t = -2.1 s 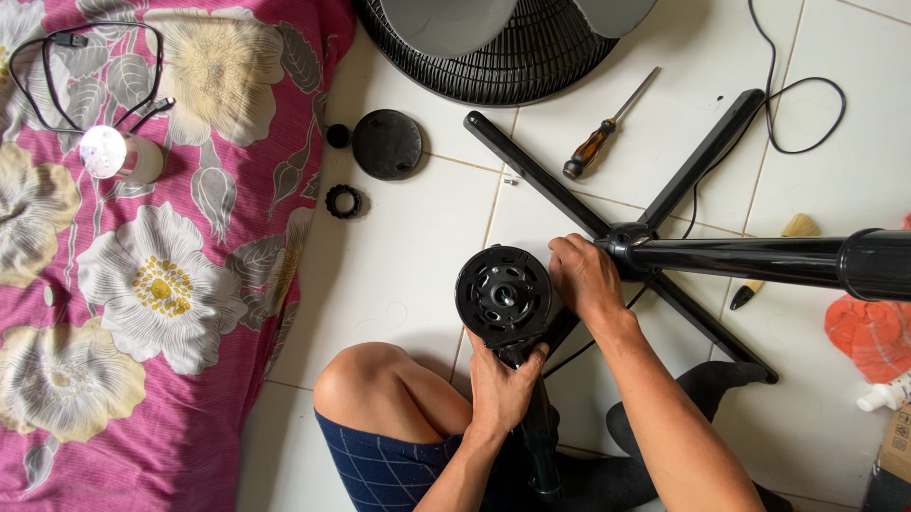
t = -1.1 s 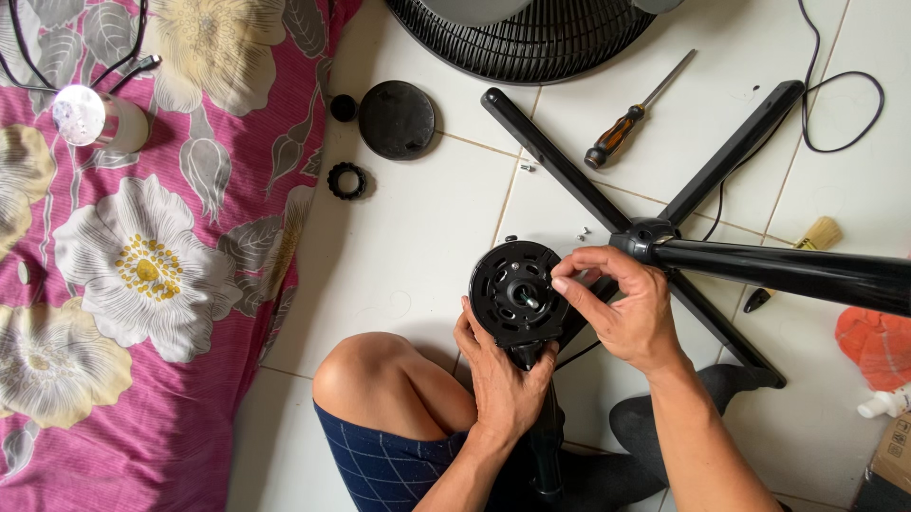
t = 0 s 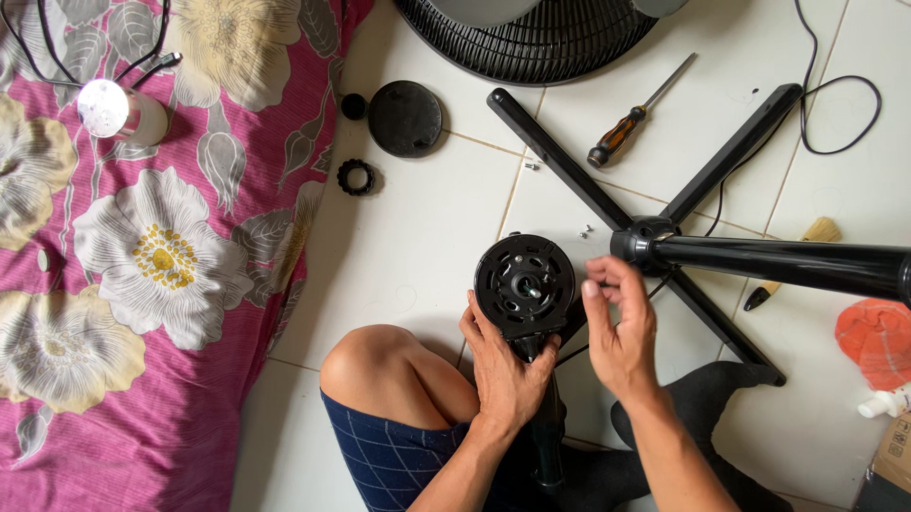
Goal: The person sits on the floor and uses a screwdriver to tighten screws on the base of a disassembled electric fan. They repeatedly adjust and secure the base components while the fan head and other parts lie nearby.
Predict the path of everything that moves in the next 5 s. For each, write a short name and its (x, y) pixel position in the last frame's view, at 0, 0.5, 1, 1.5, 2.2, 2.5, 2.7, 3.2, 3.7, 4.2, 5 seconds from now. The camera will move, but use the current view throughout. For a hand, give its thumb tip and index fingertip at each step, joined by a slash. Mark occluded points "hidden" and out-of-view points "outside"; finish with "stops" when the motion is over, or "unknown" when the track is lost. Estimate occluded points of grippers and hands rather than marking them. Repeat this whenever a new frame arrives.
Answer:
small silver screw: (545, 273) (544, 265) (542, 272) (557, 295) (553, 284) (556, 285) (567, 284) (563, 286) (559, 289) stops
left hand: (557, 341)/(464, 289) (558, 341)/(468, 287) (553, 345)/(469, 288) (556, 350)/(455, 300) (532, 324)/(552, 249) (528, 317)/(548, 263) (525, 317)/(550, 264) stops
right hand: (588, 283)/(590, 262) (554, 277)/(550, 258) (538, 276)/(533, 250) (560, 296)/(565, 278) (552, 290)/(561, 271) (556, 282)/(564, 266) (568, 288)/(580, 268) (569, 291)/(567, 267) (567, 295)/(556, 262) (561, 291)/(574, 247) (565, 288)/(580, 235)

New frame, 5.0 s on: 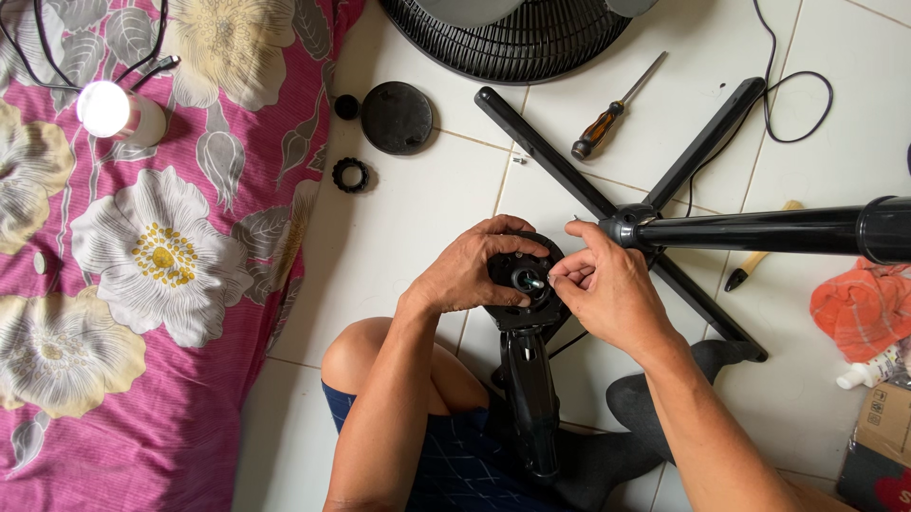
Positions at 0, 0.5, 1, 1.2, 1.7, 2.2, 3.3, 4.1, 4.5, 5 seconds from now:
black fan motor housing with neck: (522, 279) (522, 277) (528, 267) (531, 267) (531, 266) (528, 262) (536, 259) (537, 261) (534, 260) (529, 264)
small silver screw: (548, 279) (548, 275) (551, 268) (553, 265) (556, 258) stops
small silver screw: (575, 223) (575, 223) (575, 223) (575, 223) (575, 223) (575, 223) hidden (580, 261) (531, 267) (523, 261)
left hand: (522, 310)/(546, 254) (520, 310)/(544, 254) (525, 298)/(548, 255) (528, 297)/(552, 256) (531, 294)/(554, 255) (530, 287)/(553, 250) (532, 288)/(556, 247) (529, 300)/(549, 243) (517, 313)/(540, 234) (512, 295)/(523, 229)
right hand: (556, 278)/(568, 228) (556, 274)/(560, 230) (555, 266)/(571, 230) (564, 268)/(584, 237) (504, 354)/(549, 306) (530, 342)/(553, 311) (580, 232)/(573, 215) (588, 267)/(593, 257) (541, 279)/(544, 258) (517, 268)/(505, 236)

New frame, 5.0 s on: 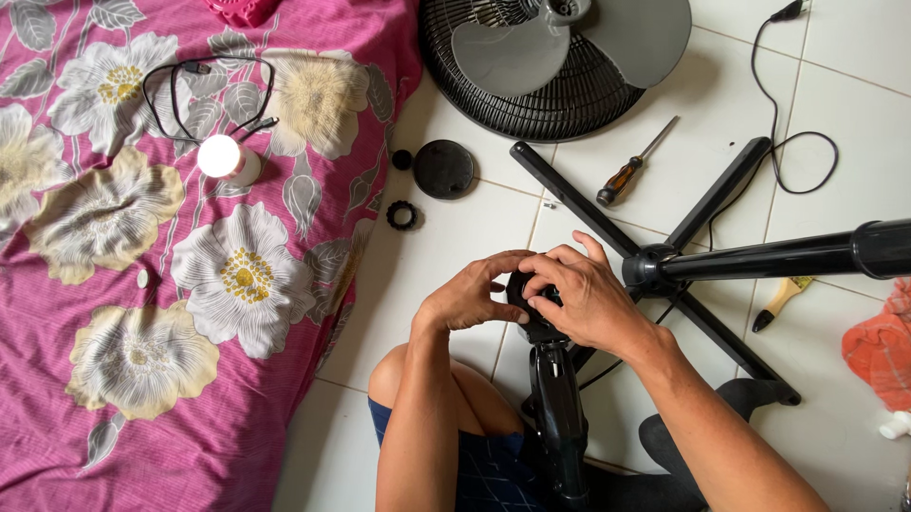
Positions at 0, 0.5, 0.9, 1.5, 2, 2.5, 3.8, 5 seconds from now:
small silver screw: (537, 292) (531, 289) (527, 287) (540, 273) stops
small silver screw: hidden hidden hidden hidden hidden (602, 259) hidden (540, 324)
left hand: (528, 325)/(537, 266) (524, 311)/(541, 261) (518, 309)/(543, 261) (523, 301)/(539, 263) (529, 297)/(534, 268) (525, 298)/(533, 270) (517, 298)/(537, 263) (525, 317)/(540, 261)
right hand: (531, 300)/(521, 271) (527, 296)/(522, 282) (531, 294)/(531, 287) (566, 250)/(569, 252) (608, 257)/(589, 247) (603, 260)/(605, 250) (540, 317)/(549, 316) (542, 334)/(550, 315)

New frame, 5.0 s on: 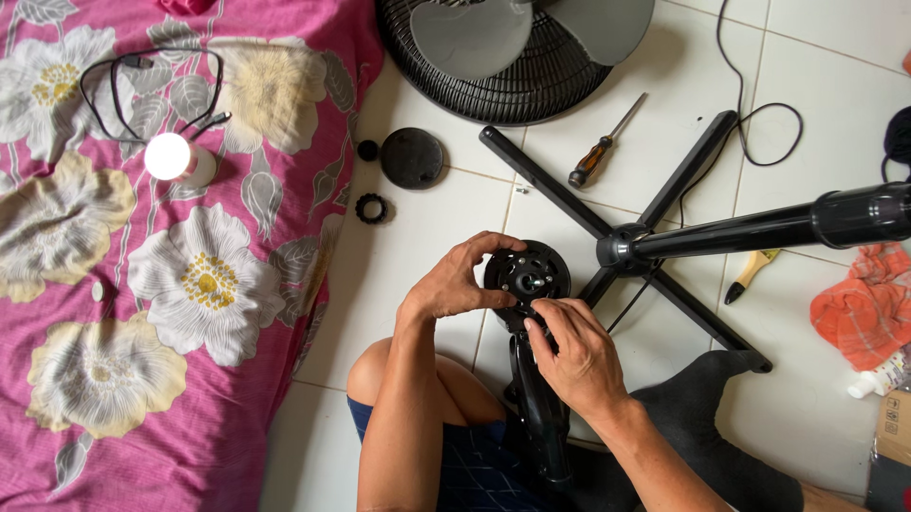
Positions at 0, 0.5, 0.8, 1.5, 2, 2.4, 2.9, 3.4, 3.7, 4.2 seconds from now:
screwdriver with orange and black handle: (605, 142) (605, 142) (610, 137) (620, 167) (672, 279) (694, 330) (637, 303) (624, 299) (618, 296) (614, 292)
black fan motor housing with neck: (527, 283) (532, 282) (534, 277) (532, 281) (542, 297) (532, 282) (525, 283) stops
left hand: (512, 307)/(524, 249) (517, 302)/(525, 249) (525, 300)/(530, 242) (538, 299)/(535, 235) (554, 313)/(533, 231) (540, 324)/(527, 249) (537, 328)/(518, 244) (540, 319)/(535, 267) (545, 318)/(539, 270) (546, 318)/(541, 271)
right hand: (529, 324)/(536, 304) (580, 258)/(585, 251) (582, 160)/(613, 156) (623, 214)/(645, 199) (689, 320)/(714, 283) (720, 336)/(769, 296) (670, 296)/(701, 256) (648, 291)/(681, 253) (642, 289)/(670, 250) (637, 285)/(666, 246)

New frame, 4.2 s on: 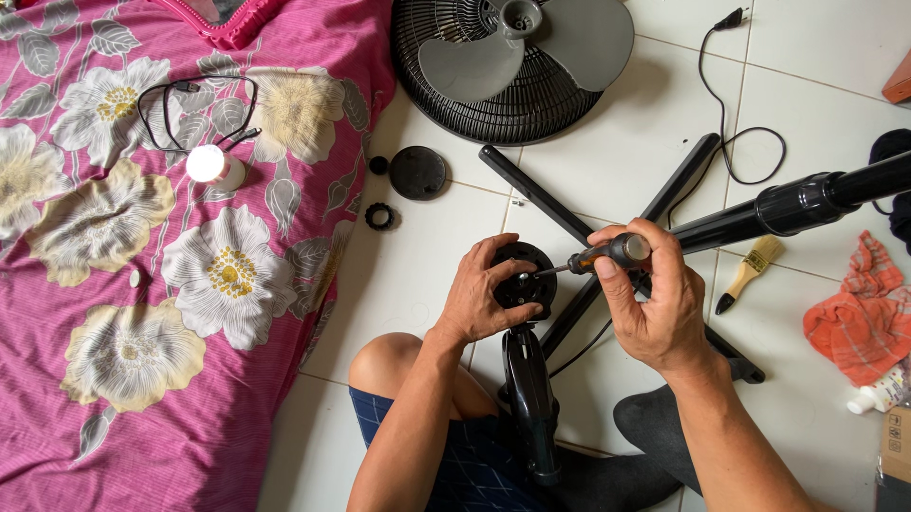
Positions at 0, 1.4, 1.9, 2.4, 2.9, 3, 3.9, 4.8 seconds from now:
screwdriver with orange and black handle: (579, 263) (602, 264) (624, 271) (625, 263) (618, 259) (618, 259) (617, 268) (611, 267)
black fan motor housing with neck: (518, 280) (528, 284) (556, 295) (559, 298) (564, 301) (565, 302) (563, 303) (557, 299)
left hand: (537, 313)/(533, 272) (536, 311)/(533, 266) (586, 285)/(576, 254) (588, 273)/(582, 242) (596, 275)/(591, 238) (594, 277)/(592, 241) (591, 277)/(594, 236) (592, 271)/(589, 245)
right hand: (601, 261)/(623, 227) (571, 255)/(601, 216) (590, 266)/(613, 228) (597, 275)/(621, 220) (590, 273)/(614, 218) (588, 272)/(611, 224) (579, 277)/(598, 245) (583, 276)/(602, 219)

